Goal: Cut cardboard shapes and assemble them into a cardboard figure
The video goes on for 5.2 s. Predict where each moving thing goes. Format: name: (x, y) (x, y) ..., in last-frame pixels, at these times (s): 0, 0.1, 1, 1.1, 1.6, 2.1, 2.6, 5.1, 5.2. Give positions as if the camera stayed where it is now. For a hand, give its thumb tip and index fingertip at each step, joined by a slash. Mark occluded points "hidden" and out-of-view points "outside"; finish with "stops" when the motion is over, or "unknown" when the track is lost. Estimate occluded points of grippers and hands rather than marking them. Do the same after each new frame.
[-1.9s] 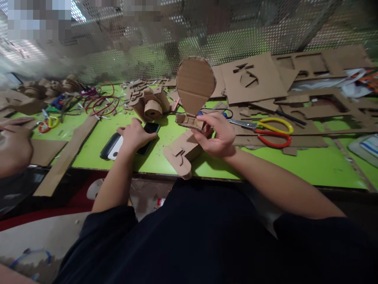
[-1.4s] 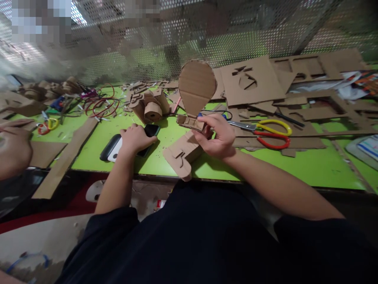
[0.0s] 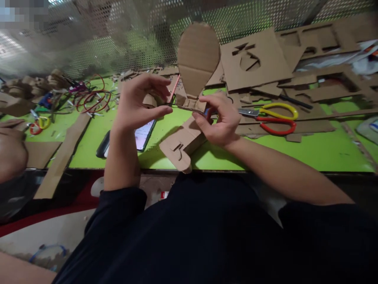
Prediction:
teardrop cardboard piece with small base: (197, 66) (196, 67) (201, 60) (199, 62) (203, 54) (203, 64) (198, 68) (194, 79) (193, 79)
black smartphone: (144, 135) (144, 135) (144, 135) (144, 135) (144, 135) (144, 135) (150, 132) (138, 126) (141, 128)
left hand: (173, 113)/(170, 86) (175, 112)/(169, 84) (183, 119)/(178, 98) (183, 121)/(179, 100) (165, 111)/(155, 92) (155, 141)/(133, 118) (153, 142)/(143, 114) (150, 132)/(115, 107) (152, 133)/(124, 107)
right hand: (195, 115)/(197, 102) (195, 115)/(197, 102) (201, 121)/(198, 104) (201, 120)/(197, 105) (200, 116)/(202, 101) (198, 117)/(200, 103) (195, 120)/(196, 106) (191, 125)/(193, 111) (192, 125)/(193, 111)

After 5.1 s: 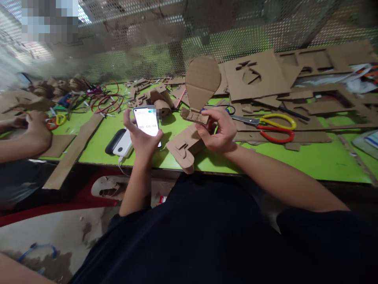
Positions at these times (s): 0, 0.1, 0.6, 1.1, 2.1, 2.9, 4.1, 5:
black smartphone: (148, 126) (151, 129) (155, 134) (156, 130) stops
left hand: (157, 133)/(129, 109) (158, 134)/(136, 109) (157, 140)/(151, 119) (158, 136)/(147, 119) (157, 135)/(146, 121) (159, 133)/(146, 121) (160, 134)/(156, 127) (159, 133)/(149, 124)

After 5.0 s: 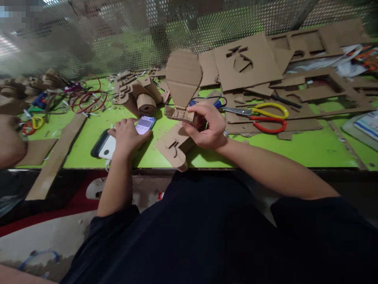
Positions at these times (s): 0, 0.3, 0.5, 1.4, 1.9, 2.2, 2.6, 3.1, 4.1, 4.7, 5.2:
teardrop cardboard piece with small base: (183, 84) (182, 85) (183, 85) (182, 84) (187, 62) (207, 33) (202, 79) (196, 85) (205, 104) (215, 93) (210, 88)
left hand: (149, 131)/(138, 122) (151, 130)/(140, 126) (152, 129)/(141, 126) (152, 129)/(141, 123) (152, 117)/(145, 110) (189, 121)/(179, 81) (187, 127)/(187, 111) (186, 139)/(187, 120) (189, 130)/(190, 111) (188, 147)/(186, 113) (189, 147)/(185, 117)
right hand: (184, 124)/(185, 112) (182, 124)/(183, 112) (183, 125)/(184, 113) (184, 125)/(184, 114) (190, 122)/(190, 104) (205, 113)/(209, 90) (206, 128)/(208, 112) (201, 141)/(204, 116) (207, 130)/(200, 119) (205, 140)/(198, 129) (222, 130)/(219, 105)

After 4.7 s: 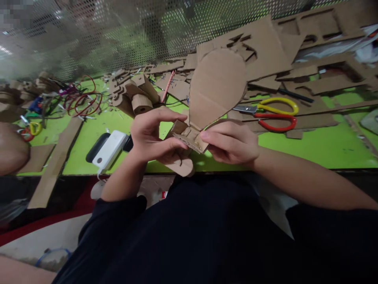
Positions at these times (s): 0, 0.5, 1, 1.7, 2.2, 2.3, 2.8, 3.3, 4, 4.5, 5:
teardrop cardboard piece with small base: (215, 93) (209, 88) (217, 110) (205, 138) (205, 142) (202, 141) (202, 130) (195, 129) (193, 127) (201, 137) (196, 136)
L-shaped cardboard figure body: (180, 159) (180, 159) (180, 159) (175, 149) (176, 150) stops
left hand: (186, 155)/(183, 118) (188, 154)/(182, 121) (188, 143)/(181, 111) (180, 139)/(191, 111) (182, 145)/(192, 119) (183, 146)/(192, 118) (189, 145)/(186, 101) (188, 147)/(186, 122) (187, 141)/(186, 115) (189, 145)/(196, 116) (186, 145)/(197, 119)
right hand: (205, 147)/(196, 137) (224, 137)/(221, 107) (215, 119)/(222, 108) (216, 138)/(214, 137) (207, 133)/(211, 130) (206, 126)/(208, 123) (195, 148)/(193, 120) (200, 142)/(196, 120) unknown

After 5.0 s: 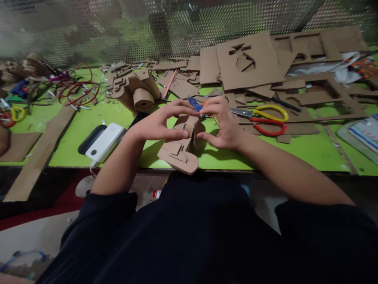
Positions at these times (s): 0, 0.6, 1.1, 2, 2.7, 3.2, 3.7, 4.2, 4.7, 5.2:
teardrop cardboard piece with small base: (198, 133) (196, 133) (196, 133) (195, 132) (195, 133) (195, 133) (196, 133) (195, 133) (195, 133) (205, 136)
right hand: (196, 141)/(198, 114) (196, 140)/(194, 111) (195, 141)/(198, 115) (194, 141)/(200, 120) (195, 137)/(199, 120) (195, 136)/(199, 120) (195, 139)/(200, 110) (194, 137)/(197, 111) (193, 136)/(196, 114) (224, 115)/(221, 96)

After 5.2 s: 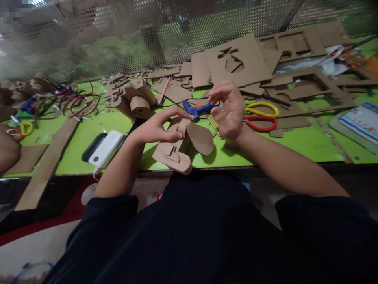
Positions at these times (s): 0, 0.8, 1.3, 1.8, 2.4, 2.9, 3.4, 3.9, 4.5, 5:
teardrop cardboard piece with small base: (198, 136) (199, 138) (195, 136) (203, 132) (217, 127) (213, 122) (210, 121) (193, 129) (204, 122) (213, 123)
left hand: (182, 140)/(190, 119) (183, 140)/(189, 118) (182, 145)/(189, 119) (183, 145)/(191, 116) (183, 144)/(191, 111) (182, 143)/(190, 112) (181, 143)/(190, 112) (178, 144)/(188, 98) (185, 141)/(193, 111) (185, 137)/(190, 114)
right hand: (211, 115)/(208, 98) (196, 130)/(194, 105) (194, 143)/(187, 109) (195, 144)/(189, 107) (207, 116)/(201, 85) (204, 106)/(209, 83) (202, 105)/(210, 79) (180, 147)/(180, 99) (195, 139)/(194, 97) (203, 122)/(202, 87)

